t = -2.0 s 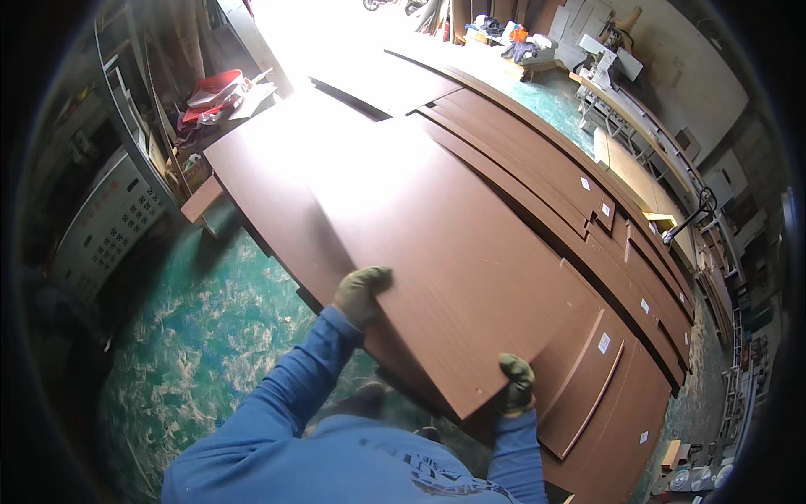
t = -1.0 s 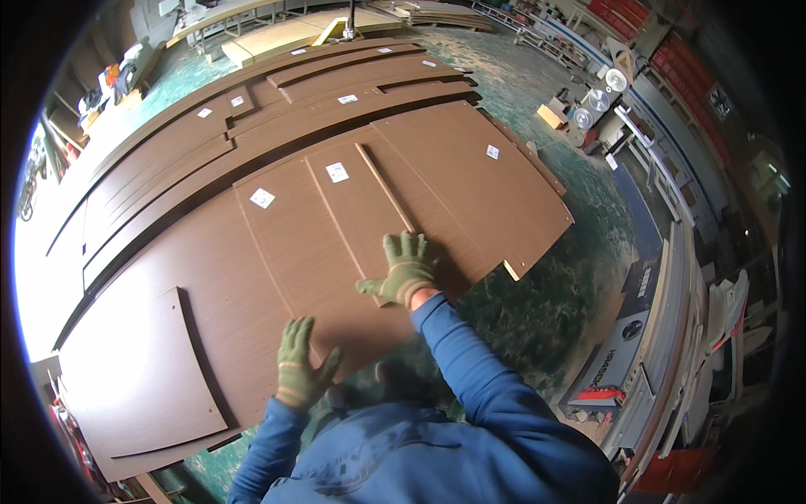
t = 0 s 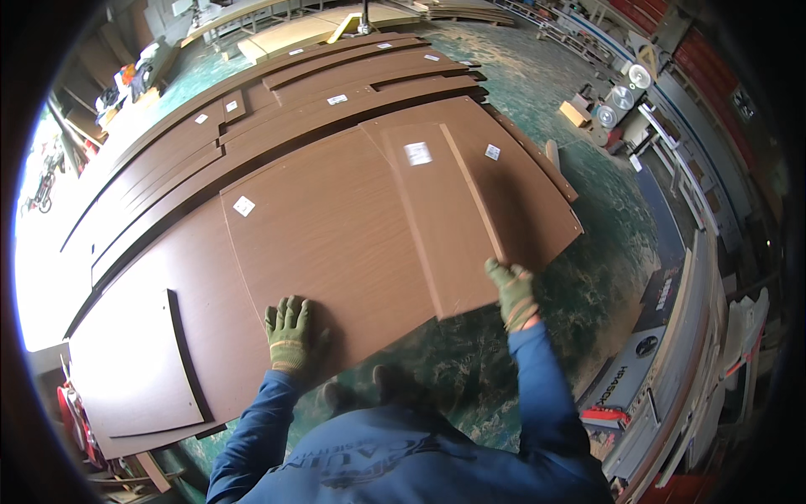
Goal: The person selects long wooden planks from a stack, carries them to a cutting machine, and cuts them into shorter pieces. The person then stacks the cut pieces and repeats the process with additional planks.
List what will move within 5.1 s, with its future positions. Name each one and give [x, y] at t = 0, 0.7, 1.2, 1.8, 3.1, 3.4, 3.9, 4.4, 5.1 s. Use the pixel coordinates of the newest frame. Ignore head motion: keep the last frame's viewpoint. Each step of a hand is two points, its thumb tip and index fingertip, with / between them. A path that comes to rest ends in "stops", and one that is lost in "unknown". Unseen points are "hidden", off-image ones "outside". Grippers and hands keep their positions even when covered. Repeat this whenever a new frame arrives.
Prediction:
small brown labeled board: [447, 217] [474, 185] stops
large square brown panel: [321, 246] [316, 281] [301, 275] [145, 354] [176, 379] [146, 383] [137, 358] [129, 359] [129, 359]
left hand: [325, 333]/[304, 303] [297, 368]/[273, 335] [285, 365]/[262, 333] [100, 438]/[108, 398] [198, 451]/[210, 451] [186, 456]/[196, 442] [161, 424]/[179, 438] [193, 357]/[191, 354] [253, 297]/[229, 292]
right hand: [490, 263]/[493, 275] [491, 287]/[495, 299] [456, 335]/[463, 314] [263, 393]/[253, 361] [287, 339]/[290, 336] [200, 325]/[204, 319] [277, 380]/[278, 376] [314, 356]/[314, 348] [278, 175]/[269, 138]

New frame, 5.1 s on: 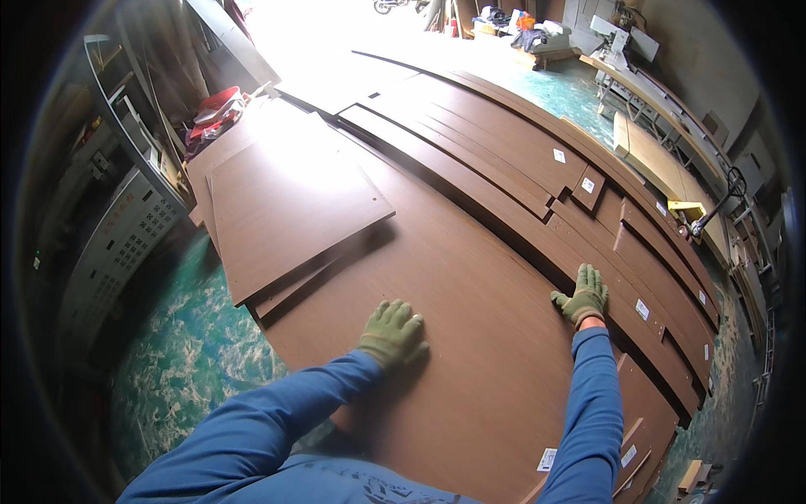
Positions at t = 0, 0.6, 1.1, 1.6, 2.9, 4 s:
long brown wooden plank: [535, 233] [555, 248] [550, 247] [556, 229] [524, 396] outside
left hand: [424, 346]/[418, 314] [419, 350]/[414, 318] [421, 349]/[416, 318] [421, 349]/[415, 318] [428, 349]/[428, 326] [529, 346]/[558, 338]
right hand: [555, 298]/[586, 264] [577, 302]/[597, 268] [584, 299]/[597, 272] [600, 268]/[615, 262] [545, 438]/[566, 434] outside

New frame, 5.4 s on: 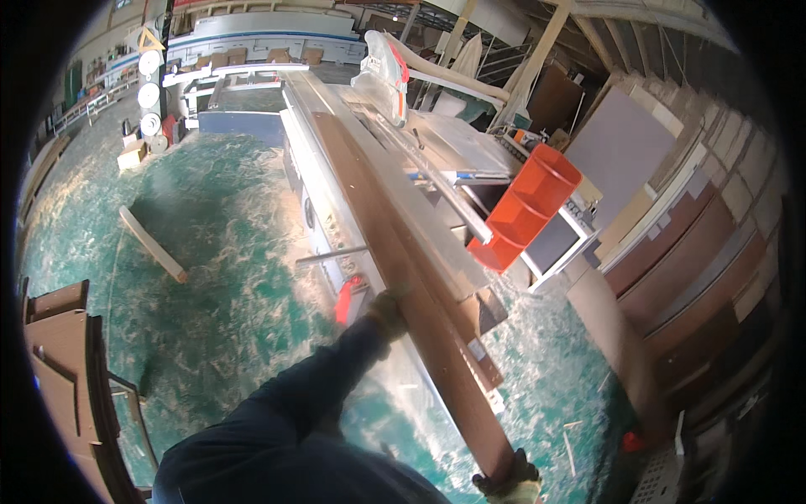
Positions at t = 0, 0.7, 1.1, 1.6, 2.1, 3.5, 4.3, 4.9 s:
long brown wooden plank: [397, 258] [429, 233] [384, 164] [384, 164] [384, 164] hidden hidden hidden
left hand: [405, 287]/[414, 285] [438, 251]/[439, 256] [298, 362]/[300, 371] [262, 370]/[258, 370] [123, 335]/[119, 334] [70, 224]/[64, 226] [47, 263]/[43, 274] unknown
right hand: [477, 480]/[519, 450] [492, 346]/[513, 329] [475, 318]/[487, 307] [411, 241]/[417, 236] [262, 284]/[265, 277] [123, 214]/[125, 218] unknown

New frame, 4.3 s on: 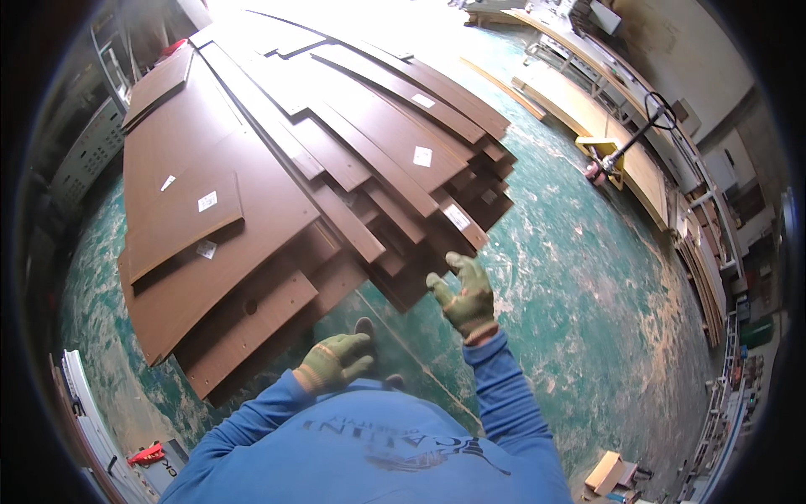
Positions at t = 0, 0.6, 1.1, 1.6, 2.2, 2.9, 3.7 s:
narrow brown wooden strip: [384, 166] [352, 137] [342, 125] [347, 140] [351, 130] [347, 126] [318, 126]
left hand: [369, 365]/[368, 339] [361, 273]/[355, 253] [392, 267]/[383, 252] [382, 219]/[388, 218] [433, 219]/[427, 223] [378, 198]/[374, 197] [338, 203]/[333, 197]
right hand: [432, 279]/[450, 261] [421, 229]/[434, 198] [429, 234]/[420, 243] [424, 257]/[415, 259] [434, 258]/[444, 214] [427, 255]/[432, 218] [389, 211]/[398, 170]

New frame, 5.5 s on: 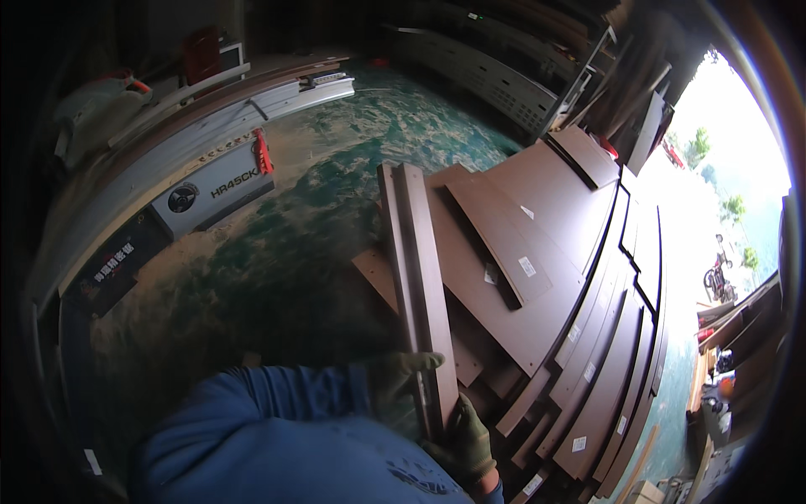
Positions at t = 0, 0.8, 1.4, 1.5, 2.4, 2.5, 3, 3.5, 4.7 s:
narrow brown wooden strip: [428, 290] [332, 147] [374, 117] [386, 122] [438, 88] [448, 87] [463, 74] [488, 69] [513, 72]
short brown wooden strip: [401, 277] [330, 165] [371, 117] [383, 121] [439, 88] [445, 86] [457, 69] [486, 68] [498, 81]
left hand: [434, 371]/[443, 363] [312, 184]/[322, 194] [303, 141]/[311, 150] [302, 145]/[306, 153] [431, 89]/[436, 95] [439, 87]/[445, 92] [461, 70]/[463, 75] [488, 66]/[490, 69] [503, 71]/[502, 74]
right hand: [421, 444]/[456, 397] [300, 237]/[320, 226] [337, 158]/[350, 163] [346, 158]/[361, 165] [414, 101]/[426, 109] [425, 99]/[435, 107] [454, 86]/[460, 91] [473, 83]/[480, 89] [506, 74]/[508, 78]

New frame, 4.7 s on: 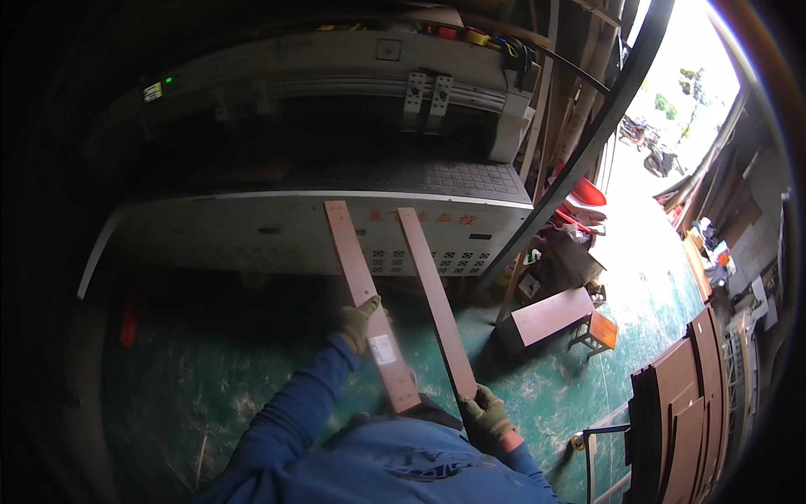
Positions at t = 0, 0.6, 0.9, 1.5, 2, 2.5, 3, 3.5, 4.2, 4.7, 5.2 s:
narrow brown wooden strip: [447, 328] [452, 249] [441, 232] [430, 225] [431, 242] [433, 226] [430, 222] [431, 220] [432, 224] [434, 224] [438, 211]
short brown wooden strip: [368, 306] [402, 223] [408, 211] [409, 197] [411, 195] [412, 189] [413, 183] [411, 198] [413, 188] [414, 192] [420, 193]
left hand: [374, 296]/[377, 303] [406, 214]/[394, 213] [413, 201]/[396, 195] [426, 190]/[425, 174] [428, 188]/[425, 176] [426, 174]/[424, 164] [426, 166]/[426, 156] [423, 173]/[423, 169] [425, 164]/[425, 159] [424, 170]/[425, 163] [428, 168]/[432, 162]
right hand: [460, 398]/[464, 387] [456, 272]/[460, 278] [441, 245]/[447, 252] [428, 237]/[432, 248] [436, 276]/[439, 284] [436, 249]/[440, 264] [434, 249]/[438, 262] [434, 242]/[437, 256] [436, 241]/[437, 255] [437, 244]/[440, 255] [415, 95]/[421, 80]

